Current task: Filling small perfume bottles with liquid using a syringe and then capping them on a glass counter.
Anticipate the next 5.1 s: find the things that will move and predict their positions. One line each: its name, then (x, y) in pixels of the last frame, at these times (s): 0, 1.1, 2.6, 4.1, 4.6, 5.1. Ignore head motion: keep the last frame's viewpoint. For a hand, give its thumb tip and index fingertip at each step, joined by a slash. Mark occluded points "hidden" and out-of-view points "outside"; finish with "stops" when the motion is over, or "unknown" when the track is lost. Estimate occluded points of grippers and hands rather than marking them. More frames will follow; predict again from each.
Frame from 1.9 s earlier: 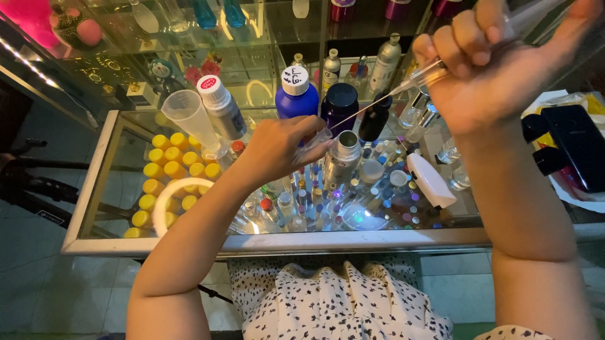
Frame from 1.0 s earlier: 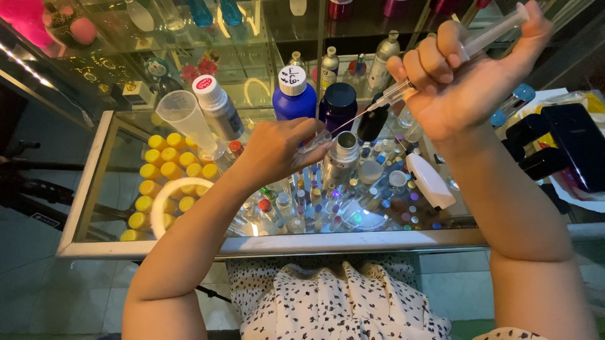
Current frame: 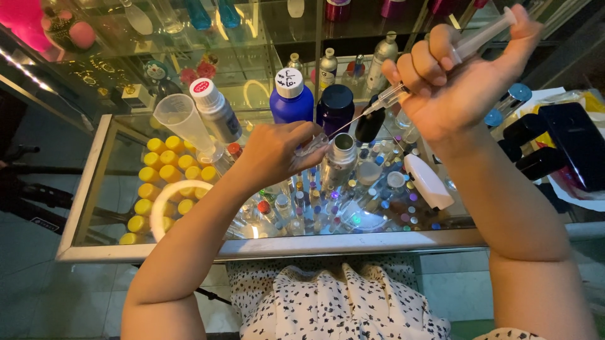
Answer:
right hand: (520, 23)/(452, 70) (516, 24)/(448, 73) (485, 24)/(436, 74) (481, 29)/(438, 74) (481, 32)/(440, 74) (477, 28)/(438, 74)

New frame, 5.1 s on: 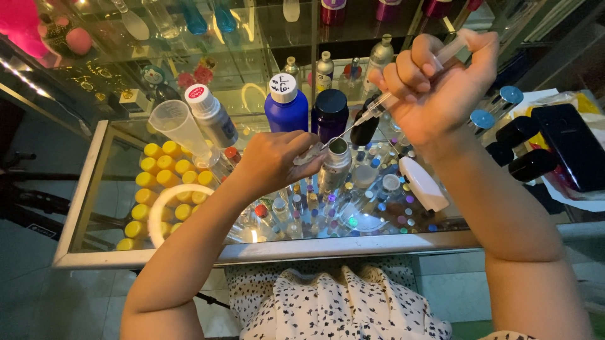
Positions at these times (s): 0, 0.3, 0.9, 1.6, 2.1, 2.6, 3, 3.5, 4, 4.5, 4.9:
clear plastic syringe with needle: (408, 85) (406, 87) (405, 85) (402, 88) (464, 103) (376, 229) (351, 227) (346, 219) (342, 219) stops
narrow clear measuring cylinder: (302, 158) (302, 159) (302, 159) (303, 160) (299, 155) (278, 142) (277, 144) (295, 158) (343, 233) (401, 109) (385, 105)
left hand: (326, 158)/(313, 147) (324, 158)/(313, 148) (325, 158)/(314, 148) (326, 159)/(314, 148) (322, 154)/(311, 140) (298, 134)/(290, 125) (297, 134)/(289, 127) (312, 154)/(308, 146) (348, 240)/(343, 214) (140, 95)/(88, 48) (195, 140)/(178, 111)
right hand: (470, 34)/(433, 78) (463, 35)/(432, 80) (456, 37)/(432, 79) (450, 37)/(429, 78) (552, 66)/(536, 89) (384, 239)/(386, 232) (341, 231)/(342, 226) (338, 218)/(343, 212) (329, 249)/(324, 233) (396, 127)/(399, 112) (384, 120)/(383, 105)

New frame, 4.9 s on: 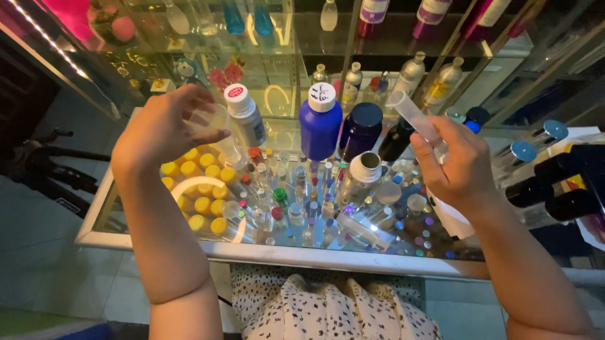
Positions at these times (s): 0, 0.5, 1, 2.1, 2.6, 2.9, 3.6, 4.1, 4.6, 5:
narrow clear measuring cylinder: (422, 125) (414, 113) (396, 127) (388, 134) (388, 137) stops
translucent conical measuring cup: (219, 132) (280, 138) (324, 156) stops
left hand: (227, 137)/(214, 107) (275, 126)/(269, 99) (347, 166)/(340, 131) (351, 173)/(343, 139) (349, 173)/(341, 141) stops
right hand: (418, 140)/(419, 124) (412, 137)/(432, 119) (403, 135)/(411, 126) (397, 136)/(403, 128) stops

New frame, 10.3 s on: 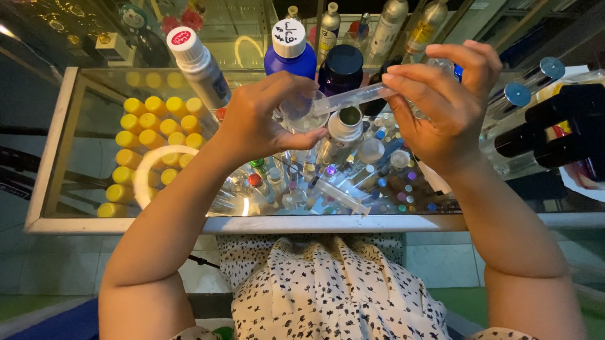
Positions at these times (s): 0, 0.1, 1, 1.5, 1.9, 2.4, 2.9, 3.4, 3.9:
narrow clear measuring cylinder: (369, 93) (370, 93) (372, 92) (372, 93) (373, 91) (375, 89) (375, 87) stops
translucent conical measuring cup: (302, 116) (303, 116) (301, 115) (300, 115) (300, 114) (300, 114) (301, 113) (297, 113) (241, 91)
left hand: (327, 132)/(315, 92) (326, 133)/(314, 93) (325, 133)/(312, 92) (323, 131)/(312, 92) (323, 131)/(312, 94) (324, 131)/(311, 91) (325, 130)/(311, 90) (321, 130)/(308, 91) (262, 83)/(243, 46)
right hand: (383, 84)/(386, 77) (384, 82)/(386, 77) (394, 71)/(387, 77) (394, 73)/(387, 80) (393, 72)/(386, 77) (393, 71)/(390, 76) (392, 69)/(388, 73) (394, 70)/(396, 70) (388, 81)/(392, 71)

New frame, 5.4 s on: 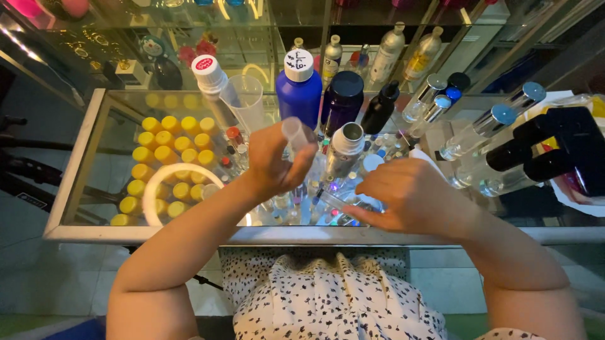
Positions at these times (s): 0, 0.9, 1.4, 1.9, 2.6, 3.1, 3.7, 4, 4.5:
clear plastic syringe with needle: (345, 207) (396, 211) (521, 119) (429, 87) (389, 82) (380, 89) (373, 94) stops
narrow clear measuring cylinder: (301, 146) (287, 119) (315, 131) (319, 134) stops
left hand: (316, 149)/(313, 146) (295, 118)/(293, 122) (323, 135)/(309, 137) (332, 138)/(314, 139) (334, 141)/(316, 141) stops
right hand: (348, 207)/(363, 196) (425, 247)/(378, 219) (596, 126)/(537, 111) (433, 88)/(418, 84) (418, 59)/(372, 48) (400, 69)/(367, 76) (391, 75)/(362, 84) (394, 76)/(361, 84) (398, 77)/(368, 109)

